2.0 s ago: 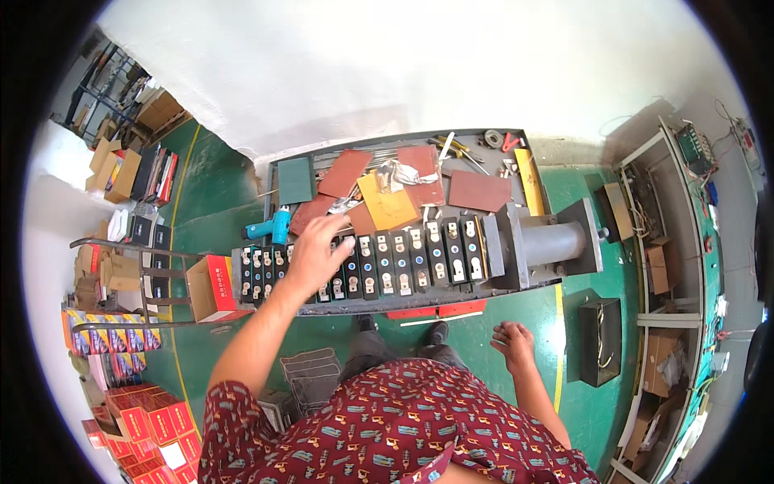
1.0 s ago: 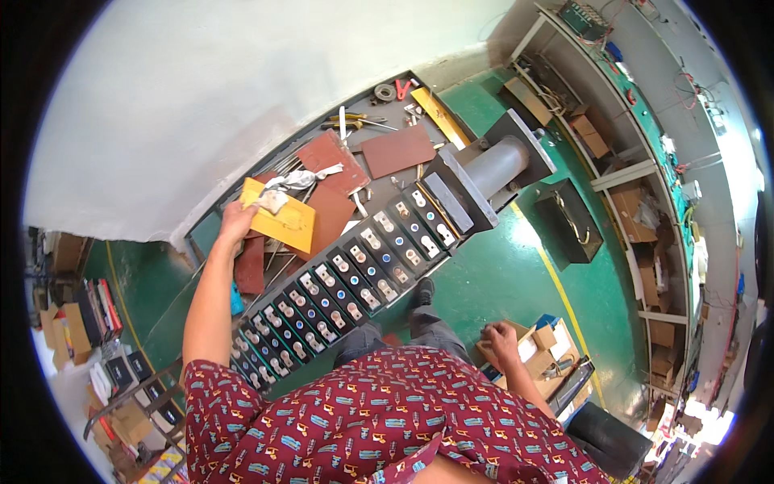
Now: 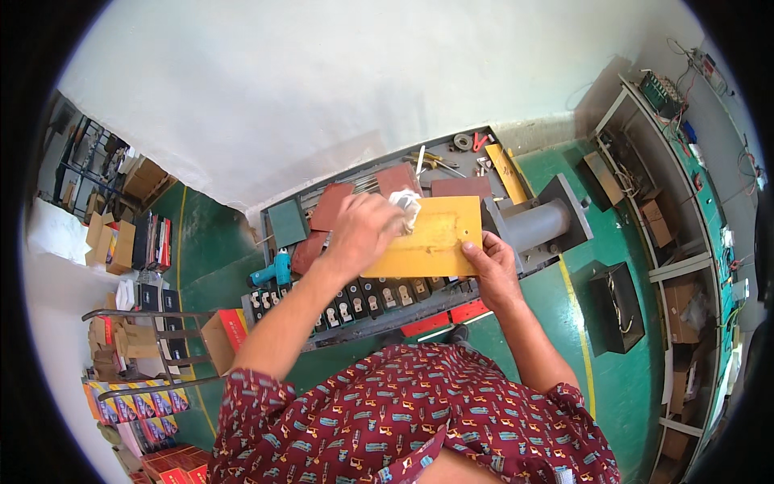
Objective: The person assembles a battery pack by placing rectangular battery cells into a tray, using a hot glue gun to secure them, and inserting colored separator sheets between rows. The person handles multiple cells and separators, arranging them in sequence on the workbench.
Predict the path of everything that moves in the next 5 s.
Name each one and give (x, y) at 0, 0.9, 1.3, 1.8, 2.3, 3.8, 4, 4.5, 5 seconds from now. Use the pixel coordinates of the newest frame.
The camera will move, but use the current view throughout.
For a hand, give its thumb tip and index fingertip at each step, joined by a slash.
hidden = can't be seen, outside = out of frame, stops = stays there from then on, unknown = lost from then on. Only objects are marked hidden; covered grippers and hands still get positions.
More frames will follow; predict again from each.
yellow separator sheet: (423, 238) (454, 233) (435, 196) (403, 235) (425, 230) hidden hidden hidden hidden
crumpled white rag: (405, 208) (407, 181) stops
left hand: (396, 222)/(394, 197) (407, 215)/(412, 205) (384, 169)/(387, 143) (369, 210)/(373, 190) (408, 203)/(404, 184) (426, 219)/(417, 220) (435, 225)/(419, 225) (435, 241)/(430, 237) (434, 252)/(430, 243)
right hand: (465, 244)/(460, 237) (499, 248)/(493, 238) (490, 219)/(480, 206) (481, 287)/(473, 282) (479, 285)/(471, 279) (475, 258)/(468, 250) (443, 270)/(445, 261) (447, 280)/(456, 285) (451, 282)/(452, 290)

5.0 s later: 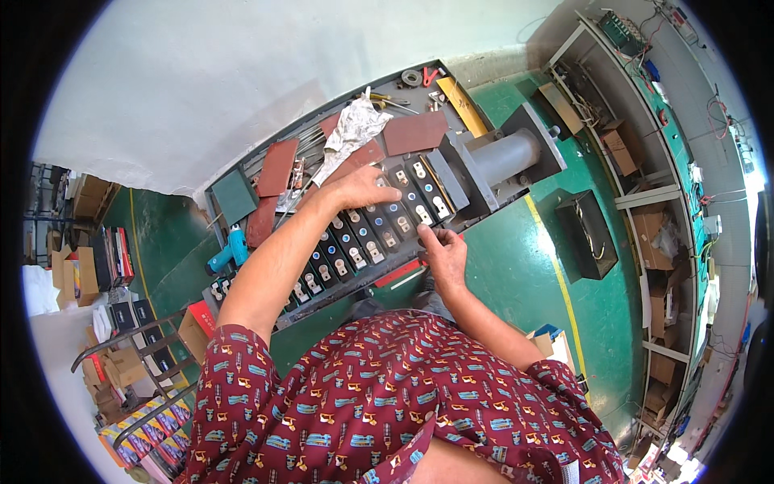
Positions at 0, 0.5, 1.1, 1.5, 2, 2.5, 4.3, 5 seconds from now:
left hand: (399, 197)/(392, 188) (398, 200)/(395, 193) (397, 207)/(399, 191) (380, 161)/(381, 169) (285, 188)/(279, 179) (284, 164)/(289, 164) (371, 199)/(367, 206) (374, 217)/(369, 215)
right hand: (421, 227)/(424, 235) (405, 244)/(401, 234) (428, 237)/(409, 232) (437, 246)/(418, 243) (471, 270)/(451, 276) (457, 250)/(447, 258) (384, 256)/(397, 253) (392, 245)/(392, 246)

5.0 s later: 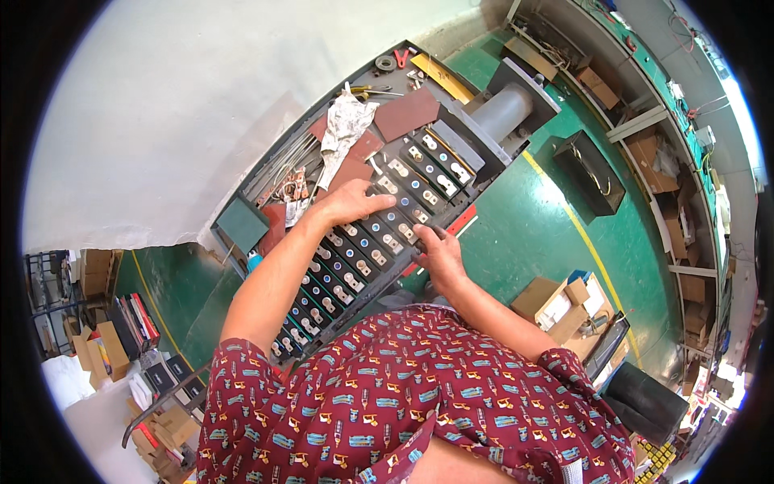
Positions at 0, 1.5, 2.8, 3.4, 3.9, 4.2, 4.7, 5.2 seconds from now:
orange-brown separator sheet: (350, 173) (361, 184) (239, 191) (300, 275) (306, 284) (315, 284) (316, 262) (360, 242)
left hand: (394, 202)/(385, 203) (356, 203)/(346, 183) (189, 233)/(192, 218) (247, 306)/(248, 291) (260, 313)/(250, 295) (272, 310)/(239, 276) (274, 280)/(246, 241) (350, 223)/(328, 201)
right hand: (418, 225)/(416, 227) (433, 234)/(430, 229) (422, 226)/(420, 226) (390, 256)/(405, 240) (387, 260)/(394, 259) (388, 258)/(391, 262) (394, 252)/(393, 257) (402, 251)/(395, 253)

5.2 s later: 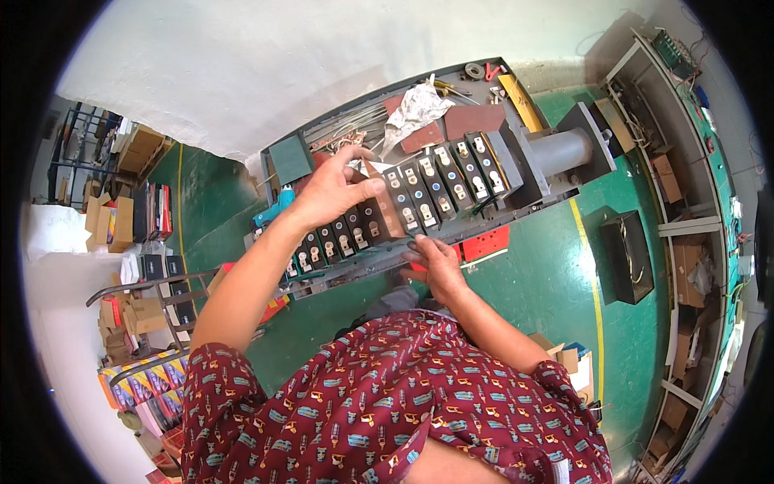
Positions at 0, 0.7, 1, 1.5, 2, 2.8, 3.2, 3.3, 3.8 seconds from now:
worn red separator sheet: (321, 160) (321, 160) (321, 160) (321, 160) (314, 188) (286, 195) (295, 202) (296, 202) (324, 214)
left hand: (382, 182)/(372, 159) (400, 196)/(400, 193) (403, 204)/(407, 198) (384, 174)/(389, 182) (334, 162)/(338, 134) (253, 154)/(263, 156) (252, 157)/(271, 161) (251, 158)/(270, 162) (291, 161)/(315, 169)
right hand: (419, 235)/(414, 237) (411, 232)/(413, 236) (422, 239)/(419, 240) (425, 244)/(418, 241) (446, 258)/(432, 261) (375, 249)/(376, 257) stops

